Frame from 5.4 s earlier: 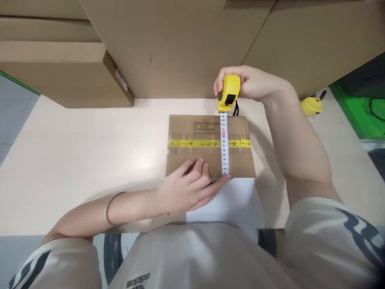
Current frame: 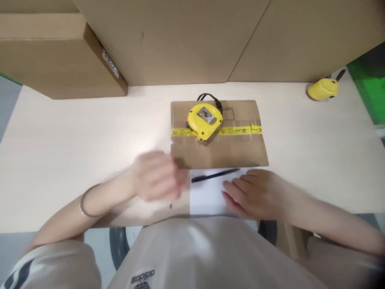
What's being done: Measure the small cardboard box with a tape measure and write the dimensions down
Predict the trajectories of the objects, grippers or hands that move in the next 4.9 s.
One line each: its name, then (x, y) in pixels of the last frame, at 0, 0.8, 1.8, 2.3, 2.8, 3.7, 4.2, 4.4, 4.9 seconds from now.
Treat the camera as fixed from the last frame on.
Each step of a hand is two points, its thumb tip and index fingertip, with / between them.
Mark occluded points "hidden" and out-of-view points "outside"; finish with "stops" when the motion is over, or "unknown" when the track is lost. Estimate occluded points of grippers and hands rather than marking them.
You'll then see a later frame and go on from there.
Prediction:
black pen: (215, 174) hidden (221, 195) (222, 197) (223, 197) (227, 200) (225, 203) stops
left hand: (187, 184)/(188, 180) (198, 210)/(195, 192) (198, 209)/(193, 191) stops

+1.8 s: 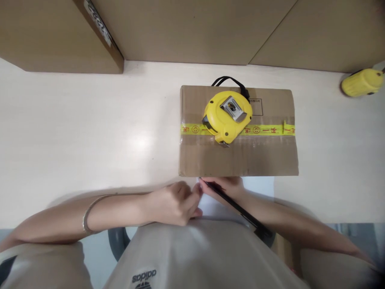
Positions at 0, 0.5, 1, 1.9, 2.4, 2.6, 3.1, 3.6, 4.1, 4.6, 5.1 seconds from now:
black pen: (235, 206) (236, 208) (237, 208) (241, 212) (238, 214) (238, 214) (239, 215) (239, 216) (238, 214) (249, 238) (218, 179)
left hand: (203, 213)/(198, 193) (204, 213)/(199, 192) (204, 213)/(195, 194) (204, 214)/(197, 193) (204, 213)/(197, 193) (203, 213)/(198, 192) (204, 213)/(196, 193) (204, 214)/(195, 194) (205, 214)/(195, 194) (197, 220)/(185, 204) (190, 139)/(177, 96)
right hand: (205, 179)/(204, 185) (204, 180)/(203, 185) (205, 181)/(205, 189) (206, 183)/(210, 193) (206, 182)/(208, 189) (206, 182)/(209, 189) (206, 183)/(212, 193) (206, 183)/(212, 194) (206, 183)/(209, 194) (227, 188)/(224, 196) (247, 185)/(241, 187)

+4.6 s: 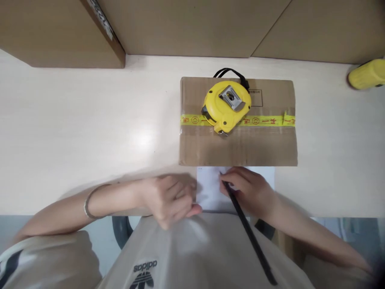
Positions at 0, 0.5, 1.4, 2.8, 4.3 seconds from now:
yellow tape measure with metal clip: (227, 107) (227, 107) (238, 115) (345, 97) (317, 167)
black pen: (247, 226) (217, 172) (219, 178) stops
left hand: (197, 209)/(186, 194) (190, 130)/(176, 86) (171, 117)/(193, 94) (180, 111)/(192, 94) (241, 189)/(243, 167)
right hand: (226, 180)/(223, 187) (247, 177)/(241, 180) (223, 140)/(249, 93) (316, 121)/(314, 88) (314, 179)/(306, 182)

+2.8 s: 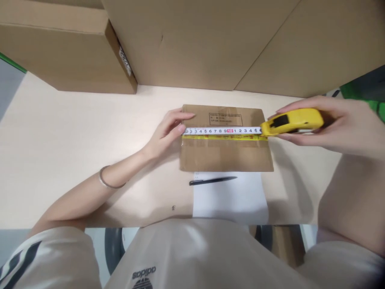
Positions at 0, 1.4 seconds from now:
yellow tape measure with metal clip: (293, 123) (282, 170)
left hand: (183, 128)/(192, 117) (231, 189)/(231, 170)
right hand: (278, 137)/(273, 116) (281, 178)/(274, 178)

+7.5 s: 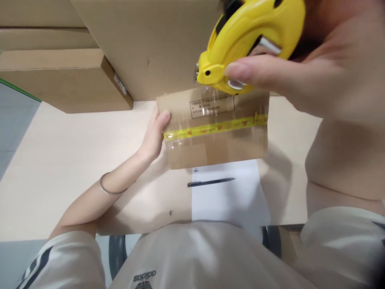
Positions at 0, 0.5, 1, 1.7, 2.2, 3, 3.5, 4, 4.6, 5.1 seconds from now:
yellow tape measure with metal clip: (253, 42) (207, 135) (210, 137) stops
small cardboard box with yellow tape: (215, 128) (211, 138) (214, 137) stops
black pen: (211, 181) (211, 181) (211, 181) (248, 214) (222, 194) (222, 195) (219, 191) (219, 191) (222, 194) (221, 195)
left hand: (167, 113)/(172, 97) (173, 111)/(187, 121) unknown
right hand: (232, 66)/(219, 3) (198, 135)/(194, 128) (226, 192)/(231, 194) (217, 191)/(218, 193) (201, 188)/(203, 193) (201, 187)/(202, 192) (199, 184)/(201, 191) (199, 184)/(201, 190) (201, 185)/(202, 190) (202, 185)/(202, 190)

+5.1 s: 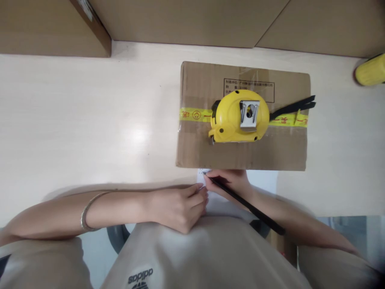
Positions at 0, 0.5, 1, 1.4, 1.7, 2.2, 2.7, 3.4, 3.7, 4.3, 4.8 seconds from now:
black pen: (244, 203) (247, 205) (246, 206) (247, 204) (242, 198) (242, 197) (244, 200) (246, 204) (247, 204) (255, 211) (223, 194)
left hand: (204, 212)/(207, 204) (204, 212)/(207, 203) (203, 212)/(207, 203) (203, 212)/(207, 204) (204, 211)/(206, 203) (203, 211)/(208, 203) (203, 212)/(207, 203) (203, 212)/(207, 203) (203, 212)/(206, 204) (204, 212)/(206, 203) (204, 217)/(198, 208)
right hand: (209, 177)/(210, 183) (209, 179)/(210, 184) (210, 179)/(210, 185) (208, 178)/(210, 185) (206, 177)/(208, 183) (206, 177)/(207, 184) (208, 177)/(208, 182) (209, 179)/(209, 183) (210, 179)/(210, 185) (211, 184)/(214, 190) (255, 181)/(247, 183)

